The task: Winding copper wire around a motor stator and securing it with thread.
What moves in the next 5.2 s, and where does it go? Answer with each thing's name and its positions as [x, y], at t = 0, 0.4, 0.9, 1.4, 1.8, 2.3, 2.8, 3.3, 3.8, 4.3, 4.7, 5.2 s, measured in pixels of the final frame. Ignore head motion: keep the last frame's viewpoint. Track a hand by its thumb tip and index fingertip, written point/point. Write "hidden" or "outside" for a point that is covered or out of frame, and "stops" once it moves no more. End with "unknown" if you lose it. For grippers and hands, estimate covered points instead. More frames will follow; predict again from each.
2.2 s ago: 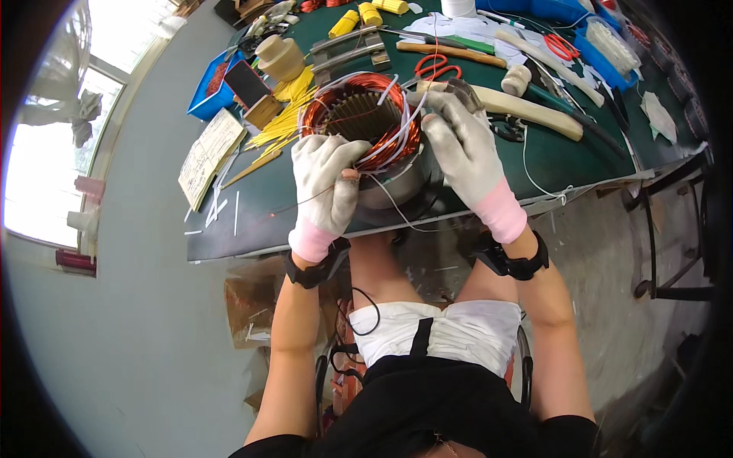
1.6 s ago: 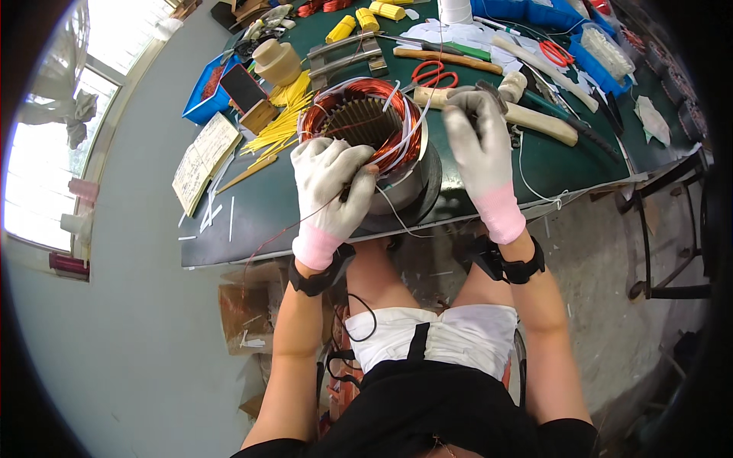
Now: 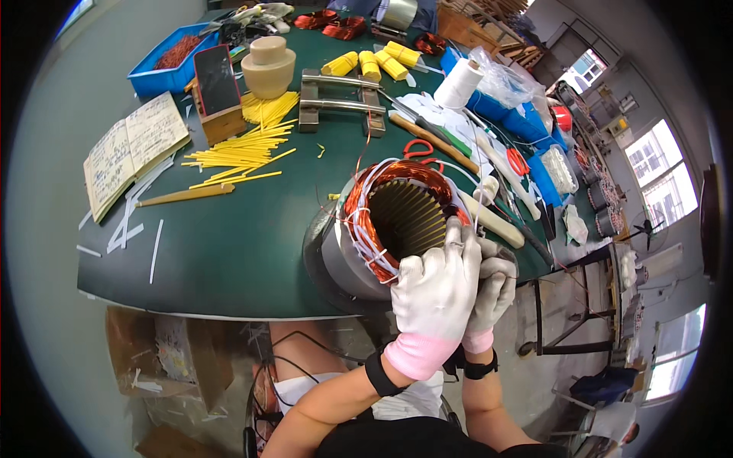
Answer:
motor stator with copper windings: [392, 229] [392, 212] [397, 214] [408, 210] [392, 204] [397, 206] [406, 215] [404, 210] [411, 219] [410, 222] [422, 227] [406, 220]
white binding thread: [394, 309] [394, 309] [394, 309] [394, 309] [394, 309] [394, 309] [394, 309] [394, 309] [394, 309] [356, 299] [405, 311] [373, 308]
thin copper wire needle: hidden hidden [332, 245] [351, 245] [365, 244] [380, 244] [359, 288] [384, 262] [346, 285] [348, 248] [359, 245] [338, 237]
left hand: [459, 265]/[461, 228] [421, 276]/[444, 248] [413, 257]/[421, 227] [411, 238]/[413, 219] [406, 230]/[405, 218] [432, 238]/[429, 228] [418, 250]/[427, 233] [423, 247]/[428, 236] [398, 254]/[417, 244] [378, 235]/[393, 232] [404, 235]/[409, 221] [395, 245]/[395, 231]
right hand: [500, 271]/[478, 267] [491, 219]/[465, 228] [450, 212]/[447, 219] [461, 235]/[454, 203] [416, 195]/[414, 180] [444, 211]/[437, 201] [452, 221]/[435, 216] [448, 222]/[434, 210] [471, 256]/[486, 227] [490, 284]/[485, 286] [457, 352]/[458, 356] [427, 305]/[424, 317]

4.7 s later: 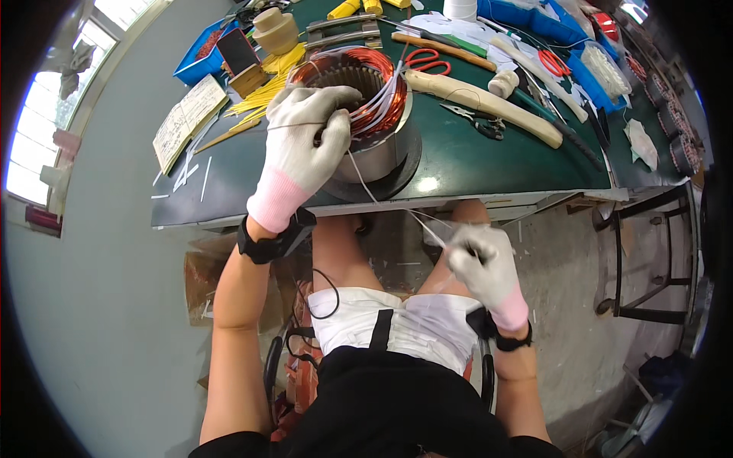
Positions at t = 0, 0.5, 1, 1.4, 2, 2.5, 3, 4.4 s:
motor stator with copper windings: [360, 103] [345, 101] [350, 104] [349, 102] [345, 105] stops
white binding thread: [415, 215] [375, 208] [367, 205] [381, 170] [461, 203] [393, 199] [414, 153] [377, 213]
thin copper wire needle: [295, 125] [284, 124] [286, 130] [291, 154] [278, 149] [291, 137] [309, 140] [340, 146]
left hand: [334, 110]/[348, 101] [332, 121]/[347, 115] [340, 121]/[341, 72] [339, 136]/[352, 113] [328, 129]/[346, 118] [343, 125]/[353, 120] [352, 129]/[362, 124] [364, 141]/[355, 120]
right hand: [446, 252]/[454, 261] [399, 189]/[401, 204] [402, 62]/[394, 33] [422, 171]/[425, 147] [573, 357]/[584, 350] [444, 177]/[424, 191] [403, 180]/[415, 172] [415, 91]/[387, 90]

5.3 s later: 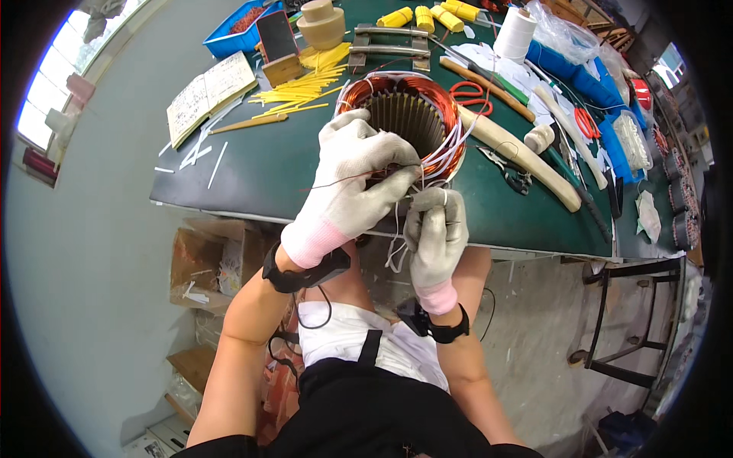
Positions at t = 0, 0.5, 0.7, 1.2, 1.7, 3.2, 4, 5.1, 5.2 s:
motor stator with copper windings: [405, 128] [398, 132] [403, 136] [399, 128] [397, 129] [426, 167] [400, 136] [399, 132] [399, 173]
white binding thread: [397, 238] [399, 238] [403, 215] [392, 226] [434, 222] [418, 243] hidden [384, 228] [375, 213]
thin copper wire needle: [355, 176] [343, 159] [362, 179] [338, 184] hidden hidden hidden hidden hidden
left hand: [406, 175]/[408, 171] [390, 168]/[399, 162] [396, 173]/[405, 171] [390, 183]/[403, 175] [413, 194]/[436, 175] [480, 103]/[479, 100] [389, 165]/[383, 152] [395, 177]/[385, 174] [366, 148]/[378, 138]
right hand: [433, 211]/[417, 210] [473, 196]/[446, 193] [435, 219]/[417, 216] [454, 219]/[432, 215] [479, 187]/[459, 190] [514, 193]/[507, 204] [526, 209]/[511, 193] [410, 222]/[389, 221] [406, 218]/[384, 216]

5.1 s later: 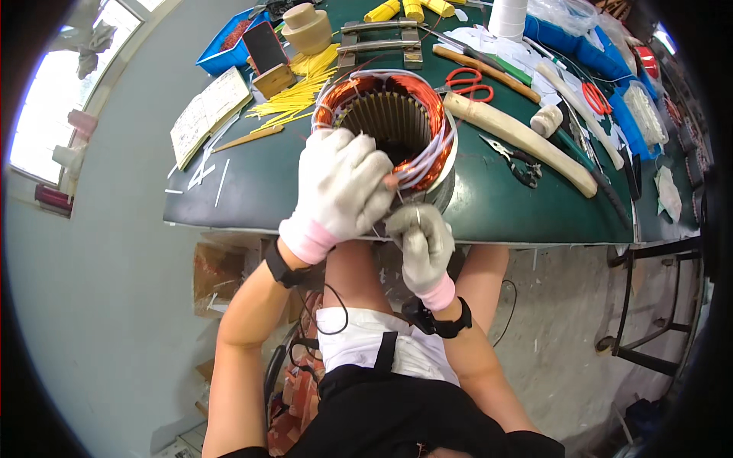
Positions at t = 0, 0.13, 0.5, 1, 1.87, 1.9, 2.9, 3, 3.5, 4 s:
motor stator with copper windings: [387, 131] [391, 175] [391, 175] [391, 175] [391, 135] [392, 137] [407, 147] [411, 144] [400, 145] [390, 142]
white binding thread: [384, 232] [374, 217] [374, 235] [384, 237] [396, 240] [394, 242] [392, 212] [394, 235] [431, 268] [393, 246]
left hand: [390, 178]/[379, 176] [353, 153]/[364, 140] [441, 111]/[464, 103] [495, 161]/[501, 151] [389, 182]/[394, 166] [391, 182]/[394, 166] [407, 152]/[396, 150] [404, 152]/[395, 152] [374, 157]/[371, 143] [383, 165]/[384, 144]
right hand: [410, 225]/[389, 224] [406, 221]/[385, 219] [411, 208]/[389, 207] [415, 203]/[398, 203] [418, 220]/[397, 218] [418, 221]/[397, 219] [404, 206]/[390, 193] [427, 227]/[410, 201] [557, 380]/[565, 375] [458, 214]/[466, 206]

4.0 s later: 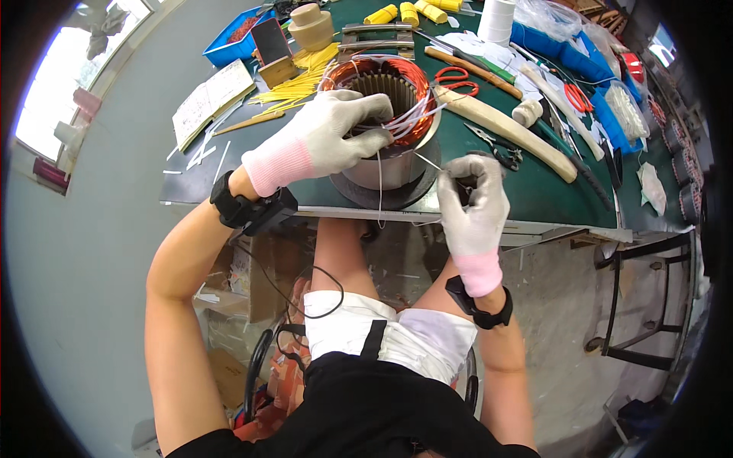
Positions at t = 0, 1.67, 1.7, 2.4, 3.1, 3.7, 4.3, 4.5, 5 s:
motor stator with copper windings: [383, 114] [391, 112] [389, 113] [398, 105] [397, 110] [397, 110] [394, 109] [391, 106] [382, 118]
white binding thread: [383, 212] [454, 219] [445, 207] [353, 221] [387, 200] [396, 183] [367, 201] [379, 207] [376, 211]
thin copper wire needle: hidden hidden hidden [312, 105] [313, 114] [312, 112] [308, 112] [341, 114] [438, 131]
left hand: [375, 137]/[377, 120] [388, 138]/[393, 109] [388, 138]/[390, 110] [382, 152]/[391, 145] [383, 157]/[402, 146] [392, 166]/[402, 153] [383, 165]/[396, 155] [371, 150]/[388, 137] [383, 119]/[378, 138]
right hand: [443, 184]/[450, 174] [555, 286]/[554, 273] [535, 230]/[533, 215] [432, 181]/[418, 166] [423, 131]/[422, 130] [438, 148]/[429, 152] [454, 129]/[424, 151] [425, 161]/[397, 170] [408, 195]/[385, 210]

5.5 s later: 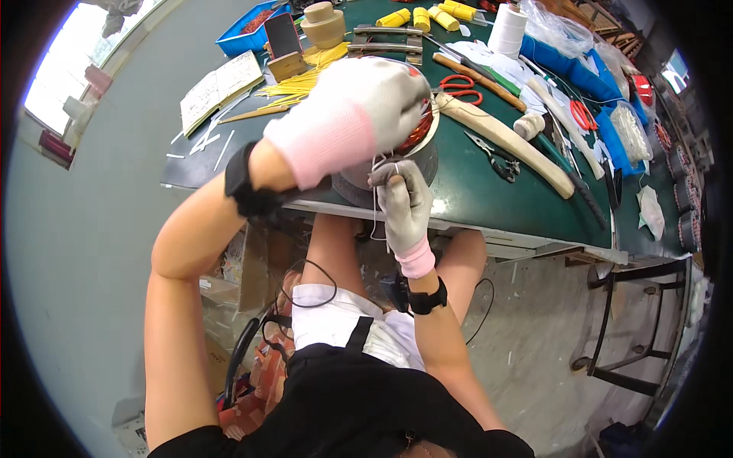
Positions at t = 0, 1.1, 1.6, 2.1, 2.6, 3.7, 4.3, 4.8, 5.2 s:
motor stator with copper windings: [403, 140] [403, 140] [396, 120] [389, 117] [382, 115] stops
white binding thread: [376, 212] [377, 198] [376, 199] [375, 200] [381, 204] [377, 195] [387, 175] [382, 187] [374, 175]
thin copper wire needle: hidden hidden [338, 104] [353, 104] [351, 122] hidden hidden hidden hidden
left hand: [407, 107]/[411, 93] [292, 95]/[312, 135] [334, 139]/[355, 122] [343, 133]/[356, 122] [338, 140]/[346, 123] [337, 144]/[344, 121] [373, 161]/[382, 141] [305, 125]/[309, 139] [298, 107]/[284, 66]
right hand: [390, 175]/[372, 181] [428, 176]/[407, 184] [424, 181]/[404, 188] [415, 178]/[396, 188] [409, 181]/[390, 191] [414, 183]/[393, 190] [399, 198]/[380, 211] [402, 185]/[387, 193] [385, 189]/[369, 199]

